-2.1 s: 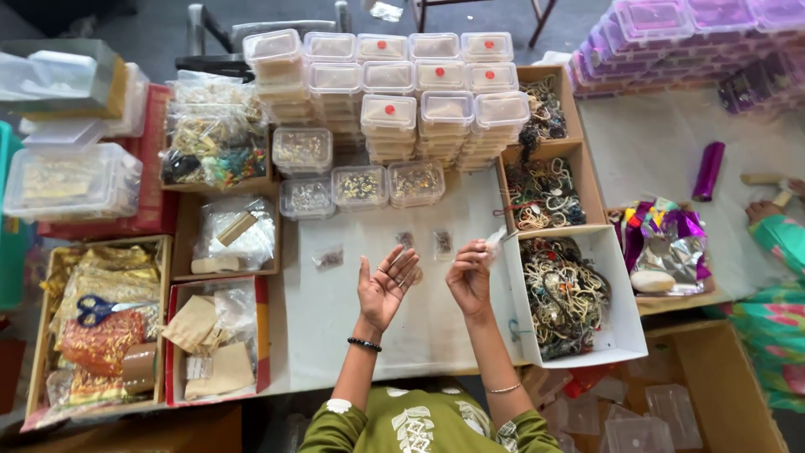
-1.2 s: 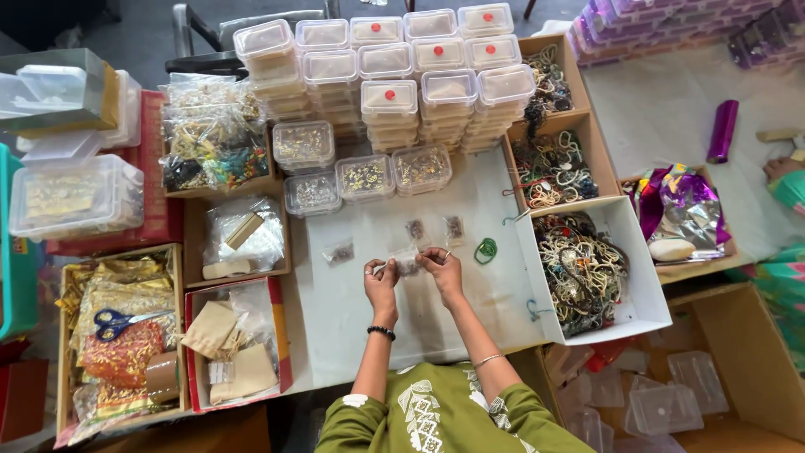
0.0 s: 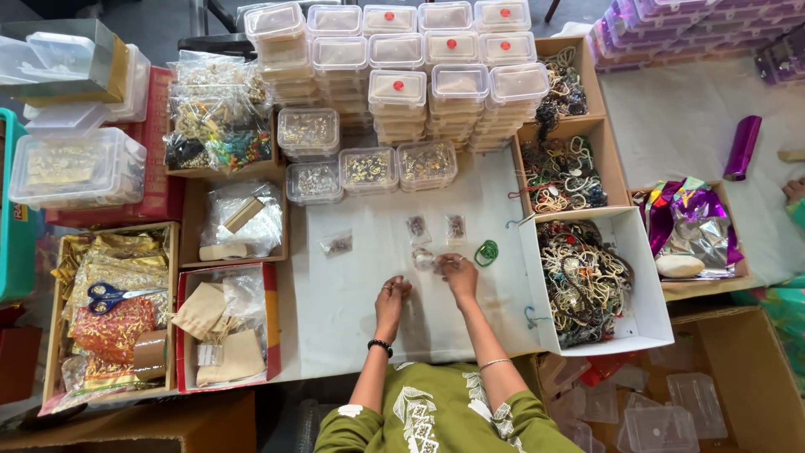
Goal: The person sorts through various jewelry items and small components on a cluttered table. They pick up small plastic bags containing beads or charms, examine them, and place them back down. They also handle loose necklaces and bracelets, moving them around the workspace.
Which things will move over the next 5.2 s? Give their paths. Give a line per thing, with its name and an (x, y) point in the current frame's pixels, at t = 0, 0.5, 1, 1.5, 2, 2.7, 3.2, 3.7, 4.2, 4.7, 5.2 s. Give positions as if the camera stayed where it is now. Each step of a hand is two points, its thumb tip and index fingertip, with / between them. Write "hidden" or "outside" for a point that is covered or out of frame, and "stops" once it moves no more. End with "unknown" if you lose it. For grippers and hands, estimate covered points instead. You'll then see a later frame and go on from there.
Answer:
small clear bag of brown beads: (428, 262) (437, 235) stops
coiled gold chain: (420, 258) (420, 258) (441, 271) (425, 279) (417, 275) (427, 291) (427, 289) (446, 295) (454, 284) stops
left hand: (398, 280)/(403, 278) (425, 274)/(422, 269) (436, 276)/(427, 278) (420, 278)/(422, 286) (408, 278)/(417, 270) (428, 293)/(428, 295) (429, 287)/(424, 285) (448, 295)/(443, 300) (361, 288)/(361, 282) (255, 343)/(244, 333) (261, 335)/(250, 337)
right hand: (441, 259)/(440, 257) (464, 248)/(459, 247) (446, 270)/(438, 258) (425, 277)/(420, 280) (428, 278)/(428, 273) (429, 291)/(417, 284) (432, 283)/(427, 277) (449, 293)/(444, 285) (460, 279)/(459, 272) (462, 284)/(458, 275) (466, 287)/(462, 278)

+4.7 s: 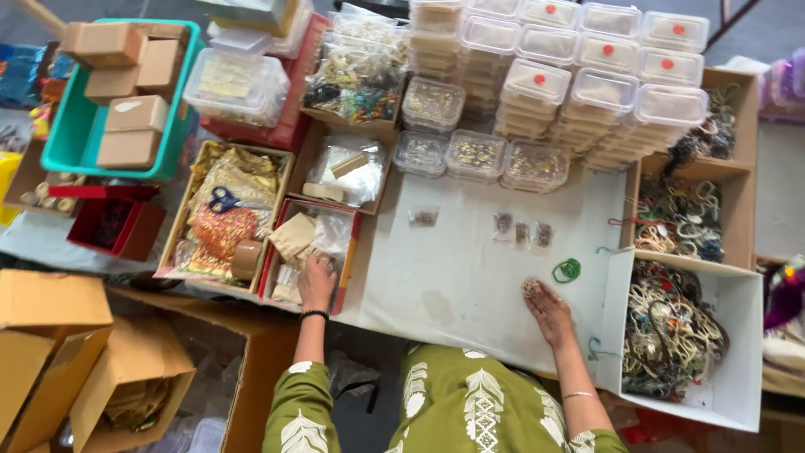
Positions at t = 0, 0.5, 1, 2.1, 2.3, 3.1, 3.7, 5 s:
coiled gold chain: (531, 288) (534, 292) (530, 294) (519, 275) (504, 271) (504, 262) hidden hidden
small clear zip bag: hidden (330, 263) (404, 261) (431, 244) (441, 246) (485, 252) (490, 256) (501, 262)
left hand: (335, 272)/(329, 260) (343, 267)/(334, 265) (393, 248)/(397, 248) (434, 256)/(437, 245) (451, 252)/(446, 239) (493, 252)/(483, 241) (495, 258)/(488, 247) (500, 265)/(497, 262)
right hand: (539, 290)/(537, 281) (543, 295)/(541, 286) (540, 297)/(538, 287) (524, 270)/(518, 264) (508, 267)/(504, 261) (499, 254)/(502, 249) (501, 255)/(501, 252) (507, 260)/(512, 255)

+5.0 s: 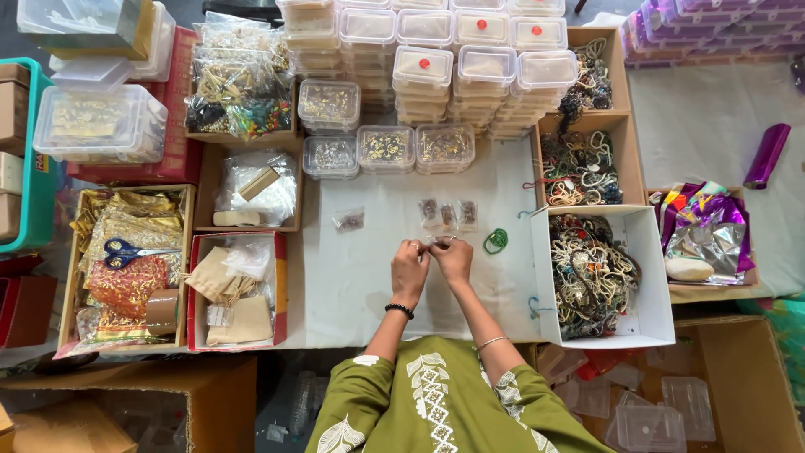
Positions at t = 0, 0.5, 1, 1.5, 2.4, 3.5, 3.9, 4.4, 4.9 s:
coiled gold chain: hidden hidden hidden (427, 232) (418, 240) (396, 226) stops
small clear zip bag: (426, 247) (432, 245) (427, 245) (422, 237) (414, 235) (388, 225) stops
green bead necklace: (496, 240) (496, 240) (496, 240) (496, 240) (496, 240) (496, 243) (443, 257) (426, 247) (444, 253)
left hand: (424, 250)/(422, 248) (429, 271)/(432, 236) (433, 265)/(426, 237) (433, 253)/(417, 229) (433, 247)/(406, 219) (400, 259)/(404, 256) (446, 267)/(437, 242) (389, 246)/(394, 246) (417, 244)/(427, 246)
right hand: (432, 244)/(436, 236) (434, 246)/(437, 242) (432, 245)/(435, 241) (428, 236)/(430, 228) (429, 235)/(427, 228) (495, 245)/(502, 231) (447, 261)/(447, 253) (455, 238)/(454, 243) (457, 250)/(458, 240)

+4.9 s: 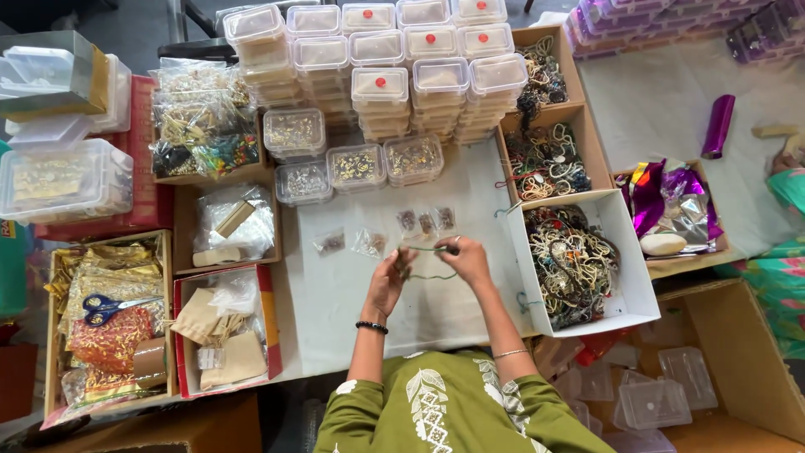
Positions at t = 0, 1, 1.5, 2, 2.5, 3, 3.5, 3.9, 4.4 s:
green bead necklace: (425, 259) (436, 280) (414, 257) (425, 264) (397, 263) (410, 256) (414, 260) (409, 259) hidden
small clear zip bag: hidden hidden hidden hidden hidden hidden hidden (235, 331) (297, 286)
left hand: (397, 254)/(408, 255) (422, 260)/(432, 278) (394, 259)/(409, 250) (430, 271)/(431, 270) (401, 267)/(398, 269) (315, 287)/(311, 285) (247, 316)/(242, 324) (237, 330)/(234, 327) (328, 298)/(324, 298)
right hand: (437, 254)/(437, 244) (447, 260)/(430, 247) (429, 267)/(425, 260) (435, 250)/(424, 246) (402, 268)/(389, 258) (404, 263)/(399, 251) (410, 254)/(400, 253) (402, 253)/(394, 254) (337, 291)/(339, 289)

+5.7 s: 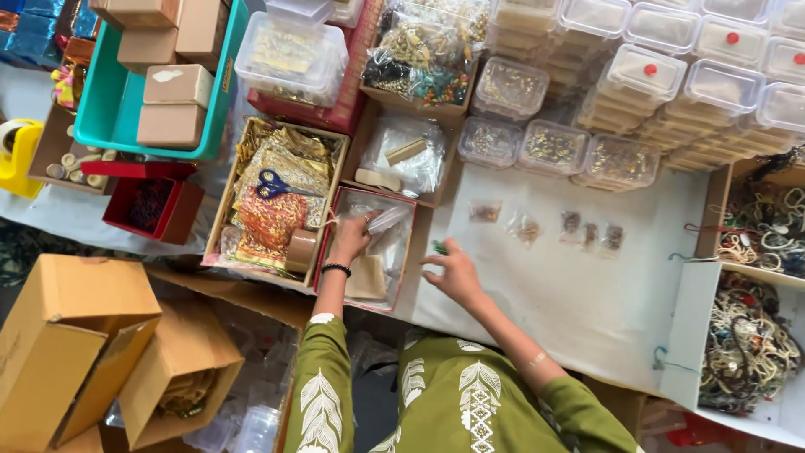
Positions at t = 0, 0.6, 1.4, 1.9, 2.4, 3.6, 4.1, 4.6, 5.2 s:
green bead necklace: (439, 248) (389, 241) (506, 256) (524, 268) (542, 270) (594, 289) (574, 279) (582, 283) (581, 278)
small clear zip bag: hidden hidden hidden hidden (497, 262) (563, 287) (563, 286) (567, 289) (556, 284)
bunch of beige cloth pouches: (342, 234) (339, 223) (341, 228) (341, 224) (375, 232) stops
left hand: (365, 232)/(379, 208) (365, 228)/(373, 211) (340, 231)/(329, 235) (351, 240)/(346, 238) (498, 276)/(505, 249) (566, 288)/(562, 284) (566, 285)/(562, 281) (541, 272)/(528, 242) (549, 302)/(571, 270)
right hand: (424, 272)/(424, 259) (397, 259)/(395, 259) (486, 268)/(490, 259) (502, 278)/(508, 270) (520, 285)/(524, 275) (562, 300)/(572, 288) (557, 290)/(561, 282) (556, 290)/(558, 294) (558, 288)/(563, 281)

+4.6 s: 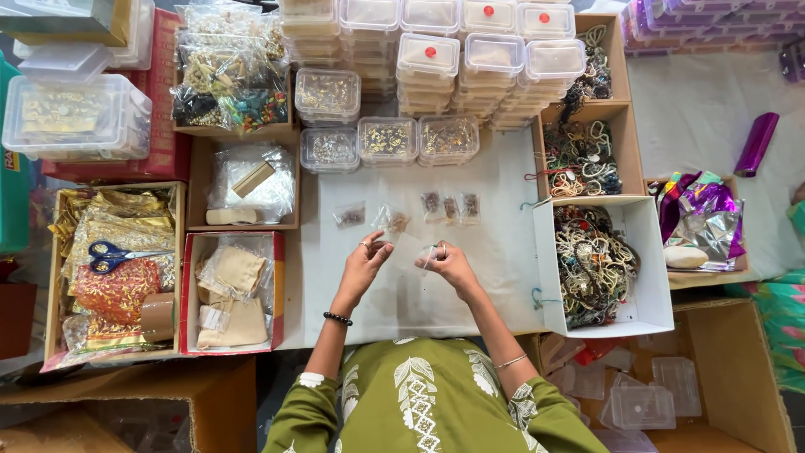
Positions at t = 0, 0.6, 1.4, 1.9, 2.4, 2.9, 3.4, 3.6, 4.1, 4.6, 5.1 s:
green bead necklace: (436, 248) (430, 244) (421, 238) (420, 237) (413, 237) (406, 238) (418, 247) (422, 252) (429, 241) (426, 254) (426, 253)
small clear zip bag: (426, 258) (414, 257) (412, 241) (410, 244) (407, 243) (406, 239) (420, 238) (423, 243) (425, 238) (425, 258) (425, 254)
left hand: (394, 252)/(380, 227) (413, 275)/(419, 240) (423, 258)/(408, 225) (426, 259)/(412, 225) (422, 256)/(409, 225) (427, 249)/(410, 215) (378, 226)/(410, 225) (409, 237)/(420, 232) (414, 239)/(417, 238) (414, 269)/(416, 266) (415, 256)/(407, 245)
right hand: (417, 262)/(421, 265) (419, 260)/(422, 252) (420, 243)/(415, 223) (423, 241)/(417, 222) (419, 240)/(410, 223) (415, 243)/(417, 237) (441, 235)/(442, 229) (437, 240)/(434, 226) (429, 240)/(432, 226) (437, 270)/(435, 266) (434, 257)/(437, 252)

